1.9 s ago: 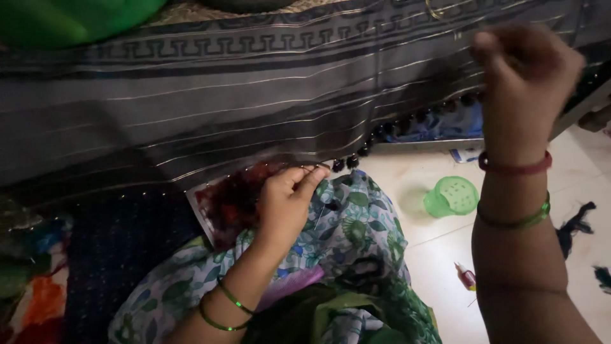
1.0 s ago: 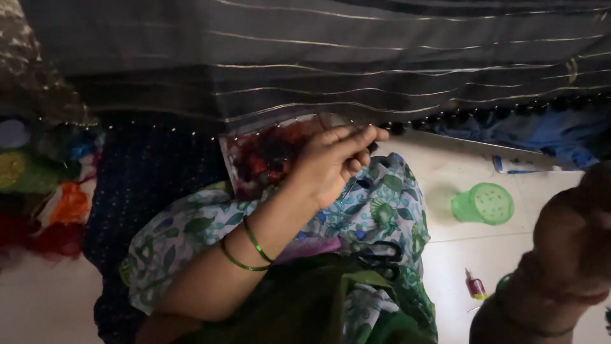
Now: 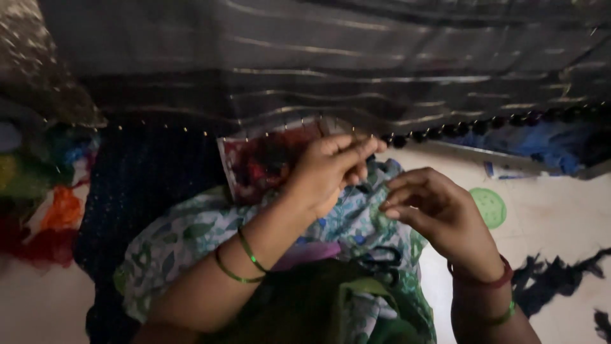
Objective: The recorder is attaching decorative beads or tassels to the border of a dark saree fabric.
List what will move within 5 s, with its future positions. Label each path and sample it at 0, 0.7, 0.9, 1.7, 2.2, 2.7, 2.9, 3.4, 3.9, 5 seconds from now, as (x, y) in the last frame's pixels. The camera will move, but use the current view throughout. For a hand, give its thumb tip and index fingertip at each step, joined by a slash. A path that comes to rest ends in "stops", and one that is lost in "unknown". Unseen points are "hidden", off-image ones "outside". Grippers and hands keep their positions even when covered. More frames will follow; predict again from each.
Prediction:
black thread bundle with needle: (373, 170) (343, 190) (350, 188) (342, 143) (337, 147) (341, 145) (343, 145) (338, 147) (340, 138) (365, 138)
dark saree with gold stripes: (329, 65) (324, 63) (317, 56) (304, 51) (320, 50) (303, 43) (302, 50) (319, 46) (295, 38) (320, 34)
left hand: (369, 144)/(379, 147) (387, 167)/(387, 162) (376, 154)/(375, 150) (362, 143)/(364, 137) (364, 142)/(368, 138) (353, 143)/(351, 140) (361, 138)/(358, 132) (368, 143)/(366, 133) (355, 134)/(352, 125) (361, 129)/(355, 124)
right hand: (395, 211)/(392, 184) (420, 154)/(417, 145) (382, 136)/(374, 133) (381, 110)/(376, 98) (402, 166)/(390, 161) (361, 112)/(352, 107) (374, 121)/(372, 106) (399, 148)/(379, 143) (371, 113)/(367, 96) (381, 131)/(380, 130)

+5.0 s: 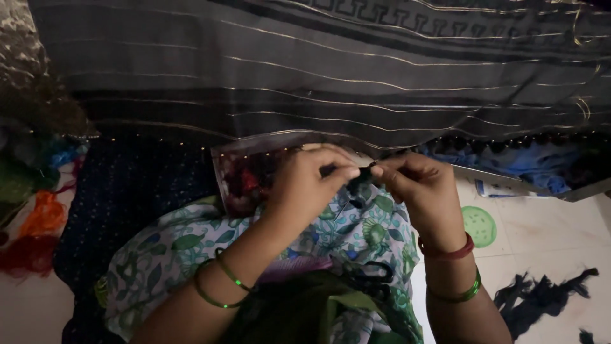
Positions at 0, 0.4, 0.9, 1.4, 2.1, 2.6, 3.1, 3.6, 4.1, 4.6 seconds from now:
black thread bundle with needle: (361, 178) (367, 170) (359, 187) (339, 220) (353, 224) (363, 211) (354, 214) (356, 207) (354, 180) (356, 209)
dark saree with gold stripes: (320, 75) (321, 77) (323, 82) (313, 86) (314, 85) (316, 85) (324, 84) (326, 84) (317, 78) (324, 76)
left hand: (357, 171)/(352, 165) (367, 186)/(365, 181) (370, 197)/(368, 187) (358, 192)/(360, 183) (356, 190)/(352, 190) (364, 201)/(365, 197) (379, 218)/(378, 204) (351, 194)/(360, 186) (347, 170)/(346, 172) (369, 186)/(368, 180)
right hand: (377, 170)/(376, 169) (372, 175)/(376, 175) (395, 187)/(385, 180) (384, 197)/(379, 190) (366, 192)/(365, 181) (379, 205)/(377, 195) (386, 197)/(385, 193) (383, 196)/(384, 190) (390, 191)/(373, 181) (390, 176)/(387, 174)

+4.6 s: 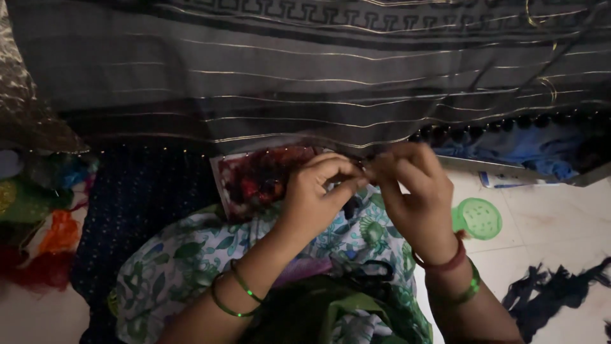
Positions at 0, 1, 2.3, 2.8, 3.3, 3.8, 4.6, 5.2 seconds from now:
black thread bundle with needle: (351, 204) (343, 216) (337, 198) (334, 191) (331, 183) (328, 175) (337, 189) (332, 177)
black-handled scissors: (368, 273) (368, 273) (375, 295) (425, 264) (416, 237) (444, 220) (420, 178) (414, 181)
dark saree with gold stripes: (310, 76) (310, 75) (326, 93) (307, 93) (308, 87) (312, 81) (315, 74) (312, 73)
left hand: (363, 181)/(361, 175) (367, 186)/(364, 179) (352, 167)/(350, 159) (338, 164)/(331, 166) (335, 171)/(329, 175) (351, 145)/(352, 135) (346, 162)/(348, 161) (347, 165)/(346, 166)
right hand: (382, 170)/(377, 168) (372, 192)/(373, 179) (399, 322)/(385, 296) (435, 312)/(439, 304) (438, 284)/(442, 278) (455, 273)/(469, 262) (432, 227)/(457, 191) (424, 228)/(451, 205)

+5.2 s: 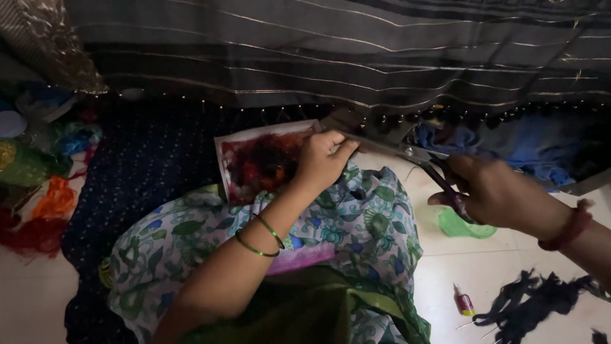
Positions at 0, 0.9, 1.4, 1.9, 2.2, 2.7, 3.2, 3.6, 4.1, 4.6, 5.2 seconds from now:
black thread bundle with needle: (339, 153) (281, 214) (257, 163) (259, 155) (301, 166) (359, 163) (374, 178) (370, 154) stops
black-handled scissors: (420, 157) (372, 260) stops
dark saree with gold stripes: (325, 55) (293, 73) (293, 73) (293, 73) (293, 73) (293, 73) (287, 70) stops
left hand: (355, 142)/(354, 143) (261, 227)/(270, 231) (246, 161)/(255, 160) (259, 165)/(261, 166) (305, 185)/(316, 165) (286, 154)/(286, 136) (344, 125)/(346, 127) (353, 143)/(356, 138) (359, 149)/(362, 148) stops
right hand: (426, 203)/(453, 183) (365, 211)/(356, 208) (326, 159)/(322, 152) (330, 150)/(330, 142) (302, 160)/(304, 156) (400, 143)/(406, 139) (403, 158)/(405, 152) (385, 148)/(382, 137) stops

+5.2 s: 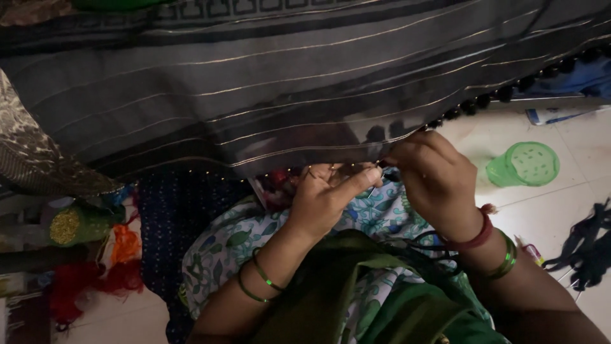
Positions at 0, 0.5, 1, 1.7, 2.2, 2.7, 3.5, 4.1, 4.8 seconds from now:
black thread bundle with needle: (390, 172) (390, 172) (389, 172) (371, 183) (374, 178) (362, 185) (368, 176) (369, 181) (391, 156)
dark saree with gold stripes: (277, 88) (277, 89) (277, 86) (269, 82) (289, 73) (280, 71) (283, 74) (274, 80) (271, 82)
left hand: (371, 173)/(375, 168) (371, 175)/(374, 176) (370, 175)/(376, 175) (385, 153)/(401, 156) (382, 156)/(395, 161) (370, 146)/(384, 147) (371, 149)/(388, 142) (375, 155)/(388, 162) (369, 158)/(379, 166)
right hand: (404, 160)/(393, 152) (403, 159)/(394, 151) (401, 160)/(394, 159) (405, 158)/(406, 162) (406, 152)/(414, 151) (396, 133)/(415, 141) (410, 129)/(435, 131) (478, 75)/(506, 82) unknown

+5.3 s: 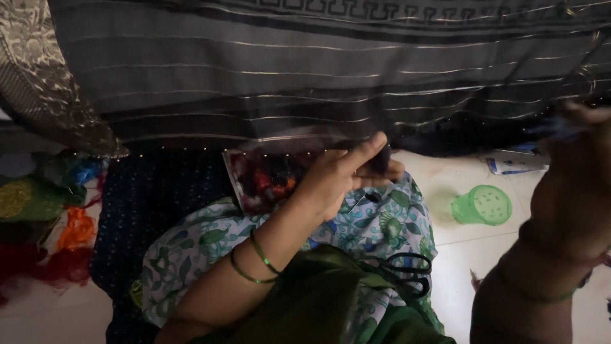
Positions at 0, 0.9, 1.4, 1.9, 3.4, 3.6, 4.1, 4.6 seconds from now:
black thread bundle with needle: (420, 145) (417, 203) (360, 177) (356, 189) (359, 177) (365, 171) (366, 163) (361, 196)
left hand: (379, 143)/(391, 157) (368, 170)/(373, 163) (358, 167)/(370, 172) (349, 167)/(344, 163) (352, 177)/(355, 173) (362, 164)/(364, 155) (364, 167)/(362, 160) (373, 158)/(378, 164)
right hand: outside/(578, 141) (528, 224)/(511, 231) (385, 238)/(375, 208) (368, 159)/(358, 169) (368, 156)/(359, 167) (372, 165)/(360, 168) (374, 145)/(366, 148) (381, 158)/(364, 166)

